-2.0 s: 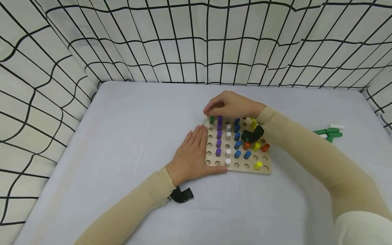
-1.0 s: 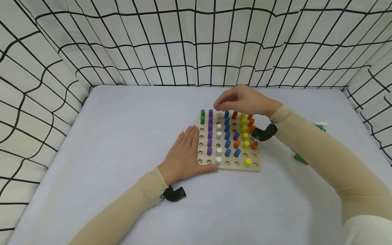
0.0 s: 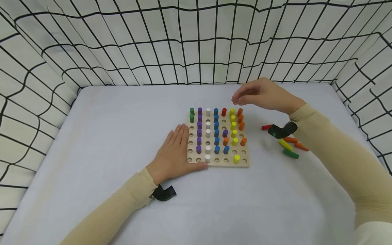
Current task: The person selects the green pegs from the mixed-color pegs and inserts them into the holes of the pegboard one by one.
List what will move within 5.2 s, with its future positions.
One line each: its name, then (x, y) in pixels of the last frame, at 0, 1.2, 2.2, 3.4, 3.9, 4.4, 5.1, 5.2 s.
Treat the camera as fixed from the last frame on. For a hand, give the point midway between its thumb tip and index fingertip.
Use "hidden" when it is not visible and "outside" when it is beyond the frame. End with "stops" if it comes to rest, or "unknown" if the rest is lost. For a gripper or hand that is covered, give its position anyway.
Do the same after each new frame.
green wooden peg: (293, 124) (293, 124) (293, 124) (292, 122) (291, 119) (288, 116) (284, 115) (283, 114)
right hand: (227, 101) (267, 107) (279, 121) (276, 125) (277, 122) (275, 119) (271, 119) (271, 118)

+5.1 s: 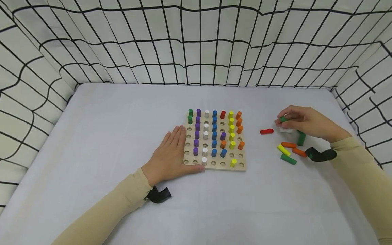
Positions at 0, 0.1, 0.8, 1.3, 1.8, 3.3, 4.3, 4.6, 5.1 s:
green wooden peg: (284, 120) (283, 119) (273, 114) (258, 110) (241, 107) (190, 112) (185, 117) (184, 119) (187, 122)
right hand: (271, 123) (270, 122) (260, 116) (245, 113) (229, 110) (180, 117) (176, 120) (175, 121) (177, 126)

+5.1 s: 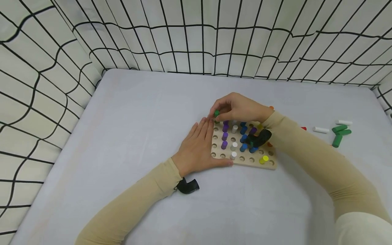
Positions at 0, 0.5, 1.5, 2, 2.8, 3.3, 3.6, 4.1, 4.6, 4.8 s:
right hand: (205, 119) (205, 120) (204, 120) (205, 120) (208, 116) (225, 108) (242, 104) (272, 106) (294, 123) (301, 131)

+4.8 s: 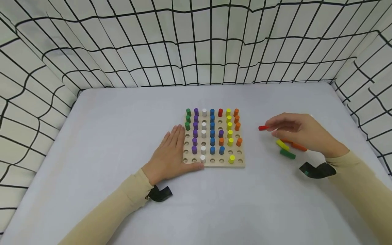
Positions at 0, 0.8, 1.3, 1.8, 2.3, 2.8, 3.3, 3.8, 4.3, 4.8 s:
green wooden peg: (287, 154) (287, 154) (287, 154) (288, 154) (285, 154) (283, 156) (283, 152) (280, 150) (273, 144) (261, 137)
right hand: (261, 130) (278, 154) (277, 160) (276, 160) (279, 154) (272, 159) (272, 155) (268, 149) (261, 143) (250, 136)

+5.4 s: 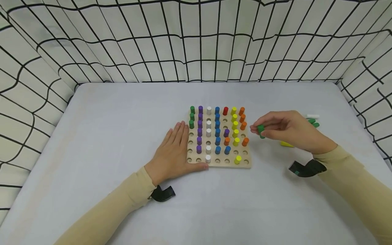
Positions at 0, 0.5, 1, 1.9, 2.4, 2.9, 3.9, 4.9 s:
green wooden peg: (262, 131) (245, 123) (220, 116) (195, 116) (187, 118) (185, 118) (188, 129) (189, 130)
right hand: (249, 130) (233, 122) (209, 116) (184, 115) (177, 117) (176, 119) (178, 131) (180, 132)

